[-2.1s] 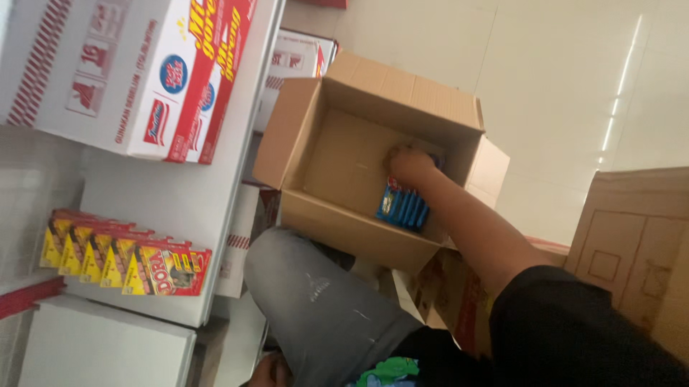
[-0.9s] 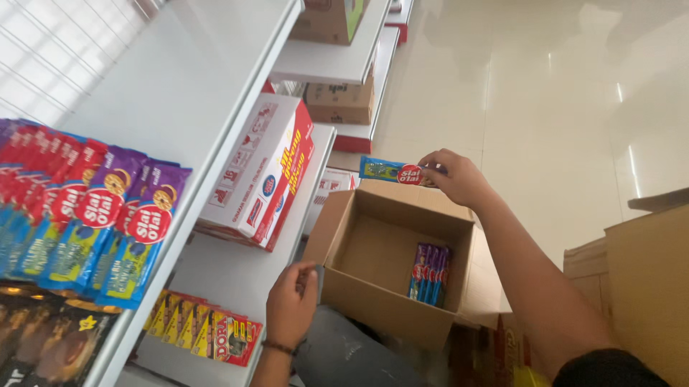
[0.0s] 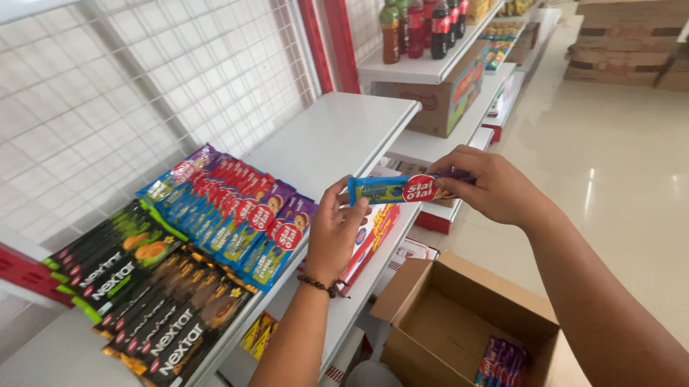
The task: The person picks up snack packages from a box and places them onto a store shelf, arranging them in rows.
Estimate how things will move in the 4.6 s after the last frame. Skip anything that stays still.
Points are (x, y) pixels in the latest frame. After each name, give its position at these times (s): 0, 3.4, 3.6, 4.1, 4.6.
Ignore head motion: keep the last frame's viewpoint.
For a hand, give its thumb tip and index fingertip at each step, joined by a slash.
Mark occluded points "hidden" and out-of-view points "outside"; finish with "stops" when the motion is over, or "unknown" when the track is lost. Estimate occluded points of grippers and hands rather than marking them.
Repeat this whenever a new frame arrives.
right hand: (438, 182)/(432, 172) (505, 329)/(501, 329) (512, 353)/(498, 349) (498, 356)/(489, 353) (500, 355)/(497, 355)

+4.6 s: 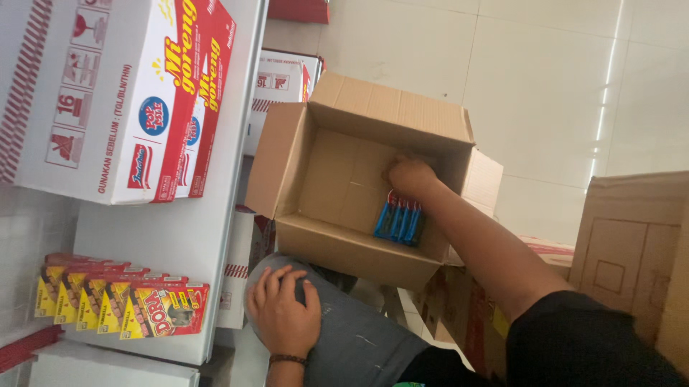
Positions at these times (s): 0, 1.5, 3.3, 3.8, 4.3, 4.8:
blue and purple Slai O'lai snack pack: (384, 212) hidden hidden outside hidden hidden
left hand: (305, 283)/(305, 276) outside unknown
right hand: (397, 183)/(393, 181) (82, 111)/(33, 67) unknown

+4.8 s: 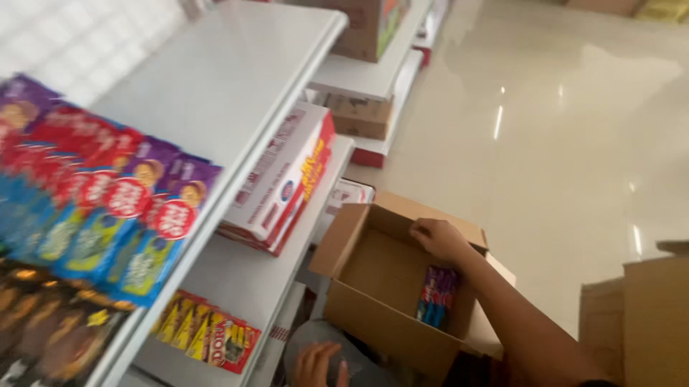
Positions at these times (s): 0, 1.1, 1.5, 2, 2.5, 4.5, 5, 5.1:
blue and purple Slai O'lai snack pack: (427, 293) (426, 312) (408, 277) (419, 201) (408, 147) outside outside outside
left hand: (348, 356)/(344, 339) (401, 287)/(396, 299) (401, 287)/(397, 297) (392, 222)/(377, 210) (344, 157)/(346, 153) unknown
right hand: (414, 235)/(412, 235) (433, 288)/(433, 283) (430, 274)/(429, 269) (441, 204)/(439, 199) (437, 145)/(431, 135) outside outside outside

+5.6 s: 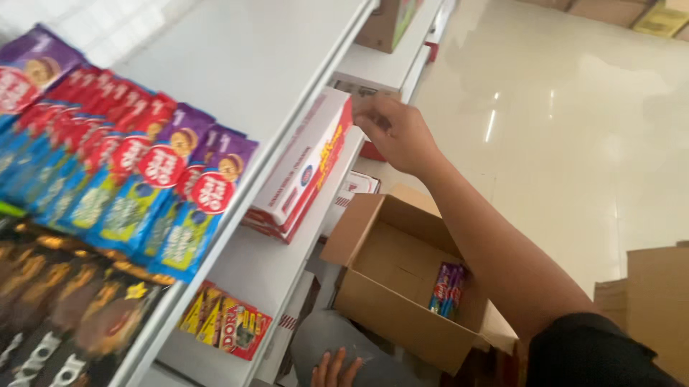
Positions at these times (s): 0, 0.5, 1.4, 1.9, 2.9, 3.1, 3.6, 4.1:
blue and purple Slai O'lai snack pack: (441, 287) (441, 287) (438, 305) (430, 280) (475, 173) (472, 156) (409, 124) (103, 212)
left hand: (347, 374)/(359, 357) (404, 313)/(399, 297) (415, 306)/(410, 294) (414, 305)/(408, 294) (426, 168)/(419, 167) (417, 156)/(411, 153) (323, 135)/(314, 126) (47, 235)/(42, 211)
right hand: (362, 120)/(354, 118) (442, 257)/(437, 258) (442, 273)/(440, 273) (449, 270)/(450, 271) (501, 177)/(495, 164) (507, 163)/(505, 145) (446, 115)/(444, 84) (238, 138)/(229, 78)

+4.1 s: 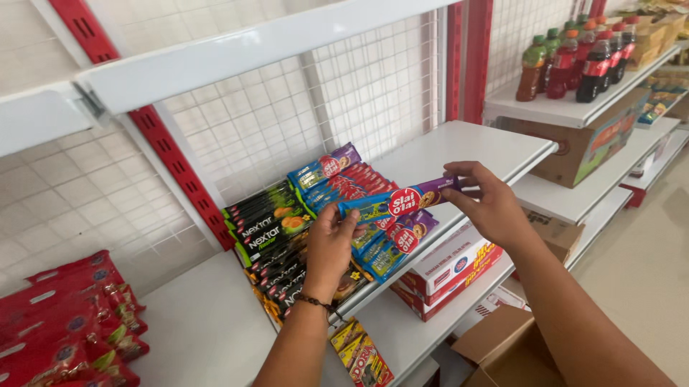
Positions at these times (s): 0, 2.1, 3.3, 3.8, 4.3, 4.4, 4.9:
blue and purple Slai O'lai snack pack: outside outside outside (609, 373) (626, 286) (607, 266) (495, 255)
left hand: (354, 214)/(352, 207) outside outside outside outside (493, 385)/(492, 361) (445, 261)/(428, 237)
right hand: (445, 195)/(449, 170) (547, 229)/(540, 228) outside outside (657, 304)/(642, 300) (639, 279)/(624, 275) (518, 253)/(505, 243)

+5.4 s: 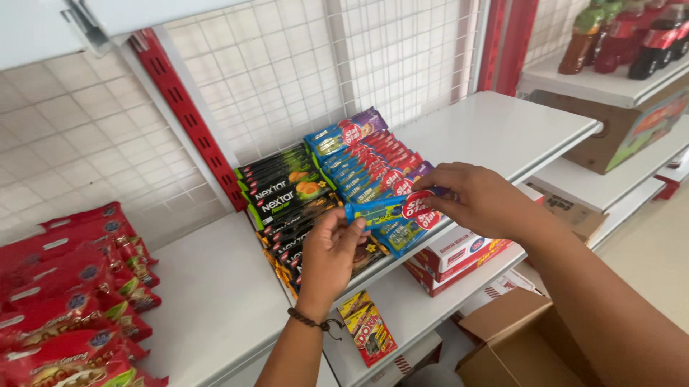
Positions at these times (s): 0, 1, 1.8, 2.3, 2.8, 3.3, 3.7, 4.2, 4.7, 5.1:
blue and purple Slai O'lai snack pack: (398, 207) (331, 128) (338, 123) hidden hidden hidden hidden hidden hidden hidden
blue and purple Slai O'lai snack pack: outside outside outside outside outside outside outside (626, 312) (618, 232) (563, 193)
right hand: (426, 198)/(415, 188) (358, 123)/(356, 124) (408, 128)/(403, 124) (604, 373)/(599, 372) outside outside outside (657, 329)/(650, 333) (636, 248)/(631, 240) (587, 201)/(582, 188)

